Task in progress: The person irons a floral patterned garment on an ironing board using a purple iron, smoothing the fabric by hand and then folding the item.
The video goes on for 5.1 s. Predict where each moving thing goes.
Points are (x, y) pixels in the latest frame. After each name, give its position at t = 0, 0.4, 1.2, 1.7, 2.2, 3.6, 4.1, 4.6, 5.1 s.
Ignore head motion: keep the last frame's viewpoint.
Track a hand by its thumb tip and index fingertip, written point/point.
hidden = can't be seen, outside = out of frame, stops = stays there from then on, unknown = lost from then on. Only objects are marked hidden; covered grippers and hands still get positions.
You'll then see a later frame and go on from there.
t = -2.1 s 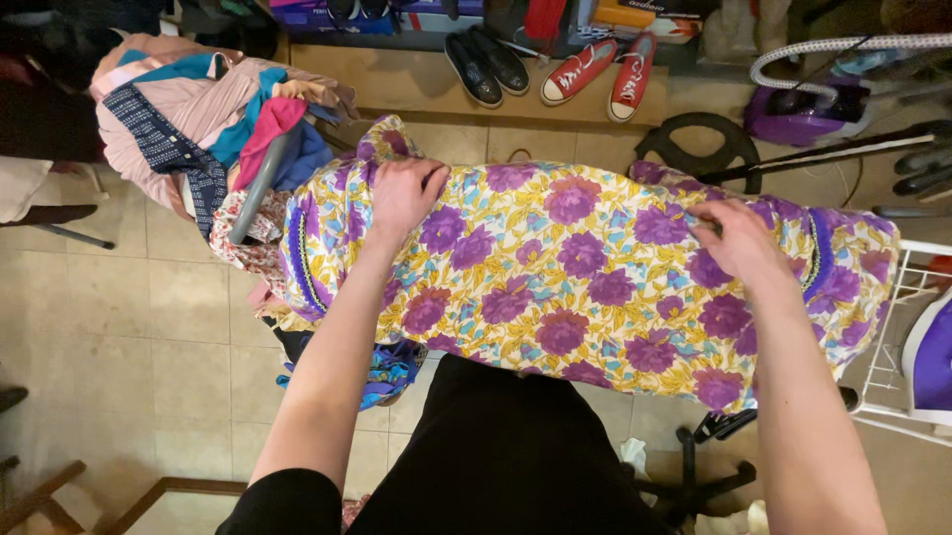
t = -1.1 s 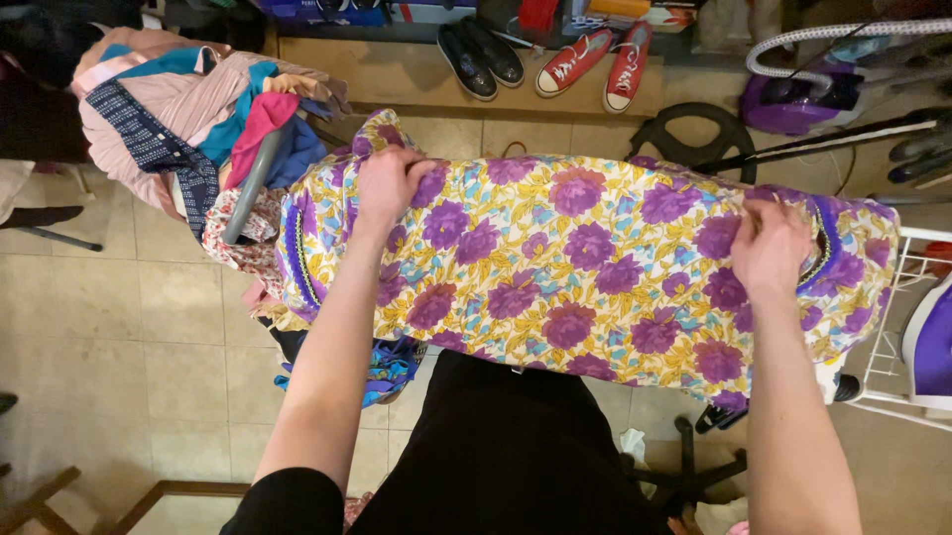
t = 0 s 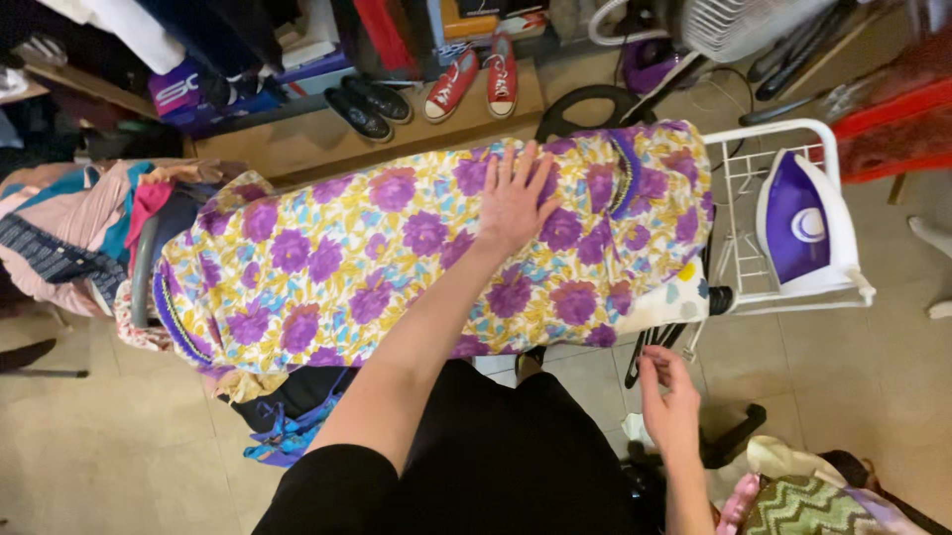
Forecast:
purple and white iron: (806, 223) (798, 222) (820, 312) (664, 404) (529, 308) (574, 287) (555, 271) (554, 245) (535, 247)
left hand: (566, 197)/(552, 152) (564, 278)/(552, 295) (431, 457)/(442, 467) (385, 485)/(395, 494) outside (405, 471)/(417, 476) (417, 465)/(427, 470) (446, 473)/(457, 480) (451, 485)/(457, 486)
right hand: (646, 363)/(644, 353) (857, 245)/(876, 237) (832, 348)/(842, 340) (661, 456)/(659, 459) (500, 355)/(518, 316) (574, 308)/(597, 270) (552, 291)/(562, 254) (548, 251)/(572, 220) (517, 257)/(531, 228)

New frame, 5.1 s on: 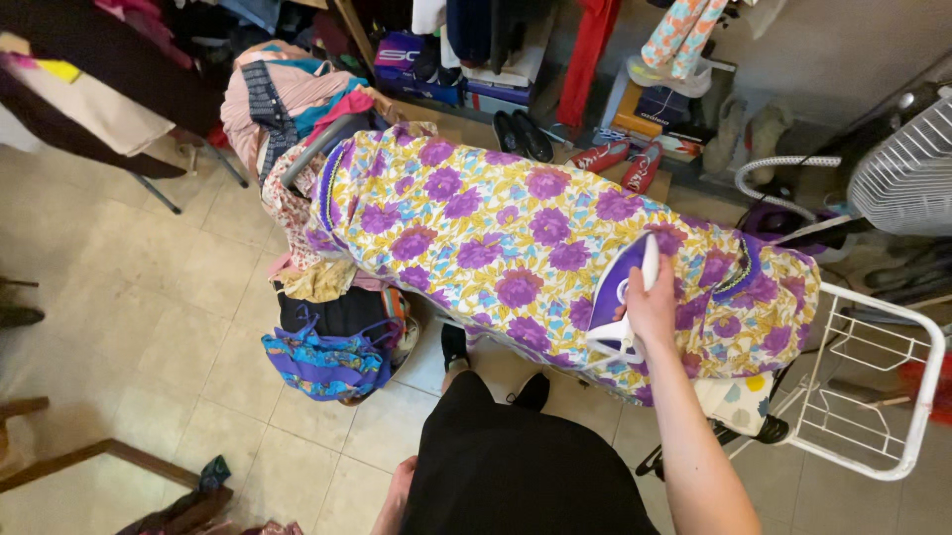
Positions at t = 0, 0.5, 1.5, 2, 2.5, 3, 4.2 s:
purple and white iron: (623, 296) (601, 270) (581, 244) (583, 243) (566, 255) (555, 256) (546, 243)
left hand: (426, 465)/(429, 470) (389, 368)/(392, 374) (394, 351)/(395, 361) (403, 384)/(402, 396) (422, 437)/(427, 446) (417, 455)/(421, 465) (385, 360)/(389, 364)
right hand: (633, 269)/(652, 258) (610, 250)/(632, 234) (588, 221)/(611, 206) (591, 217)/(610, 203) (565, 232)/(579, 212) (557, 234)/(572, 213) (552, 223)/(575, 208)

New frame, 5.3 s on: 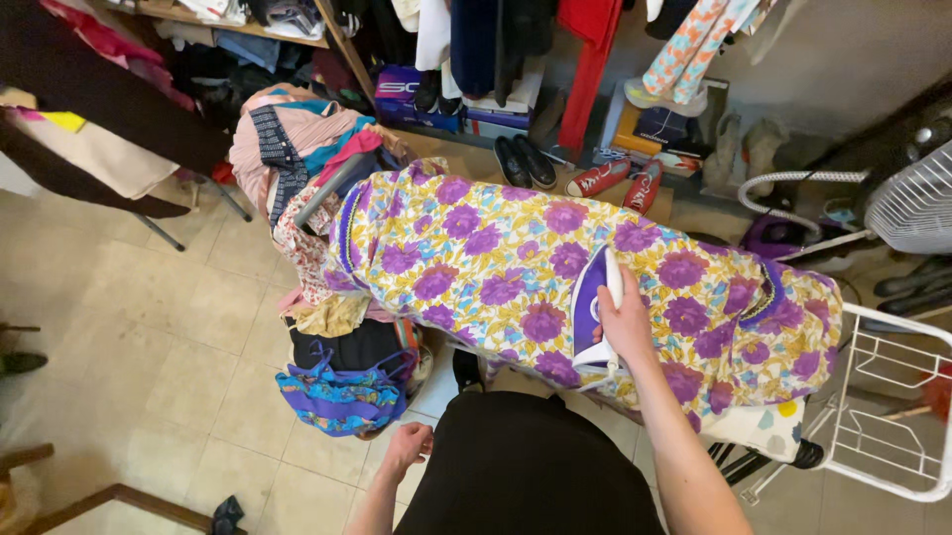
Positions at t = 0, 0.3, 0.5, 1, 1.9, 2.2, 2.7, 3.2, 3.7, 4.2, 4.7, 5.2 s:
purple and white iron: (598, 308) (590, 307) (573, 306) (547, 290) (519, 292) (517, 289) (488, 292) (478, 281) stops
purple and yellow floral garment: (565, 287) (565, 287) (565, 287) (565, 287) (560, 287) (560, 287) (549, 280) (553, 276) (551, 284) (549, 285) (552, 287) (542, 282)
left hand: (427, 434)/(431, 438) (437, 453)/(440, 461) (440, 473)/(444, 481) (402, 397)/(402, 398) (363, 269)/(359, 280) (348, 262)/(341, 269) (328, 257)/(329, 264) (370, 191)/(361, 186) (374, 184)/(373, 182) (337, 187)/(341, 189) (373, 188)/(370, 191) (346, 190)/(342, 193)
right hand: (600, 288)/(618, 263) (592, 285)/(611, 264) (570, 286)/(579, 262) (547, 274)/(559, 250) (516, 276)/(530, 254) (514, 273)/(529, 251) (483, 282)/(487, 256) (475, 272)/(483, 246) (472, 267)/(486, 243) (479, 274)/(493, 247) stops

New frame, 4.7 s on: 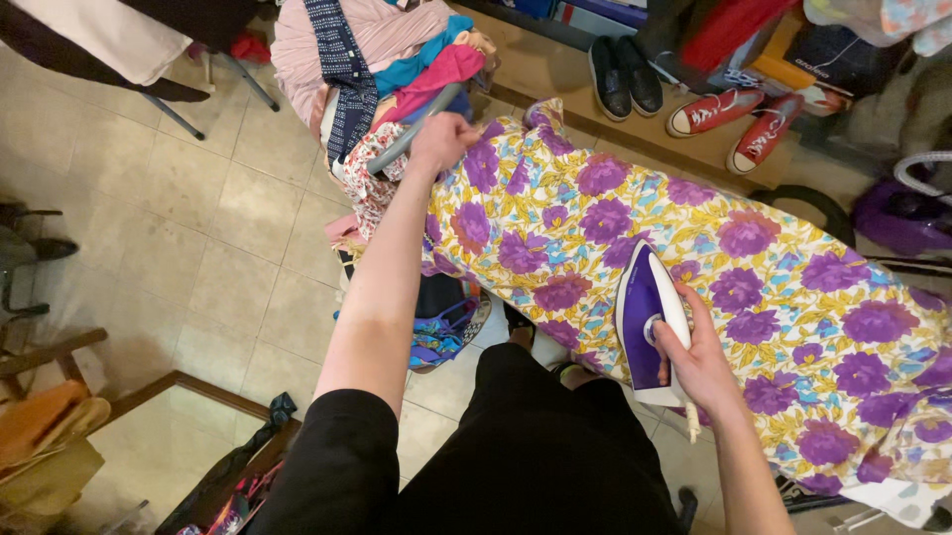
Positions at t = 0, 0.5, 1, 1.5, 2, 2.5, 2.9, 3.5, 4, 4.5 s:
purple and white iron: (652, 322) (654, 324) (655, 324) (653, 314) (623, 295) (589, 333) (576, 345) (567, 329) (541, 315) (534, 276)
purple and yellow floral garment: (684, 290) (683, 291) (680, 288) (685, 288) (674, 279) (666, 270) stops
left hand: (483, 139)/(478, 141) (451, 141)/(443, 144) (438, 202)/(431, 197) (445, 242)/(440, 244) (420, 234)/(420, 236) (443, 364)/(449, 370) (469, 437)/(477, 439) (500, 516)/(509, 514) (460, 467)/(469, 466) (428, 440)/(440, 448)
right hand: (660, 326)/(676, 283) (661, 328)/(677, 287) (664, 329)/(680, 288) (664, 314)/(683, 278) (625, 290)/(635, 248) (588, 332)/(571, 291) (571, 340)/(554, 299) (556, 321)/(542, 283) (527, 304)/(521, 265) (531, 254)/(543, 213)

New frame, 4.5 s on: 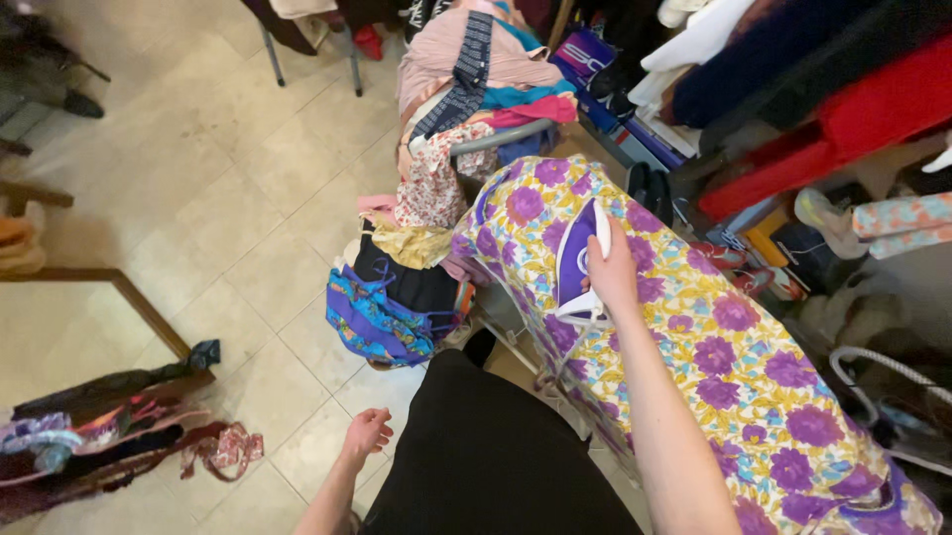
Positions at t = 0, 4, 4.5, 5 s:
purple and white iron: (583, 260) (784, 448) (775, 446) (766, 436)
right hand: (593, 237)/(609, 215) (786, 431)/(787, 399) (772, 425)/(783, 396) (775, 422)/(800, 384)

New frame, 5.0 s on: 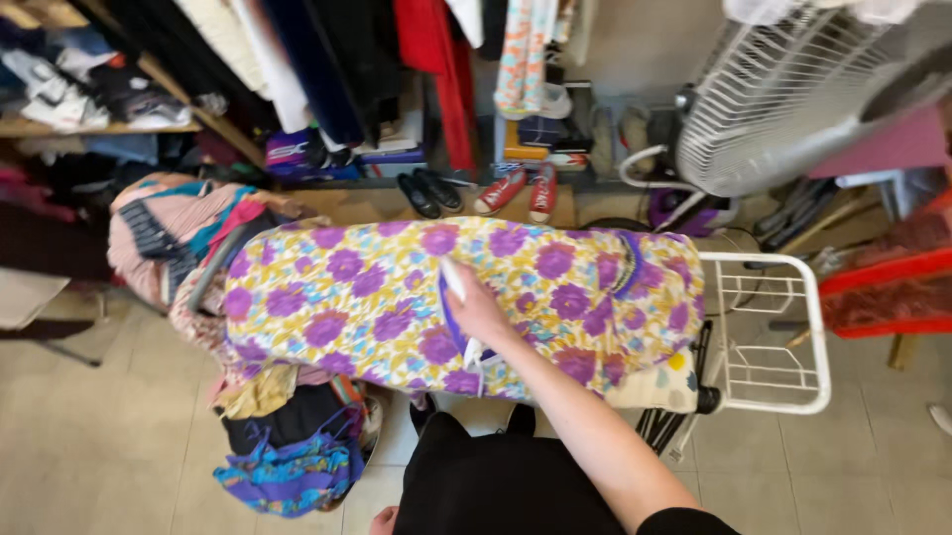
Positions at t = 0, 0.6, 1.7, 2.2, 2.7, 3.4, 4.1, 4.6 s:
purple and white iron: (460, 309) (471, 312) (512, 334) (518, 318) (517, 319) (532, 318) (545, 311) (532, 323)
left hand: (400, 508)/(407, 515) (354, 468)/(362, 452) unknown
right hand: (447, 296)/(448, 255) (469, 306)/(472, 269) (509, 314)/(531, 295) (517, 314)/(537, 287) (517, 311)/(534, 286) (525, 298)/(543, 277) (547, 286)/(576, 268) (535, 301)/(556, 279)

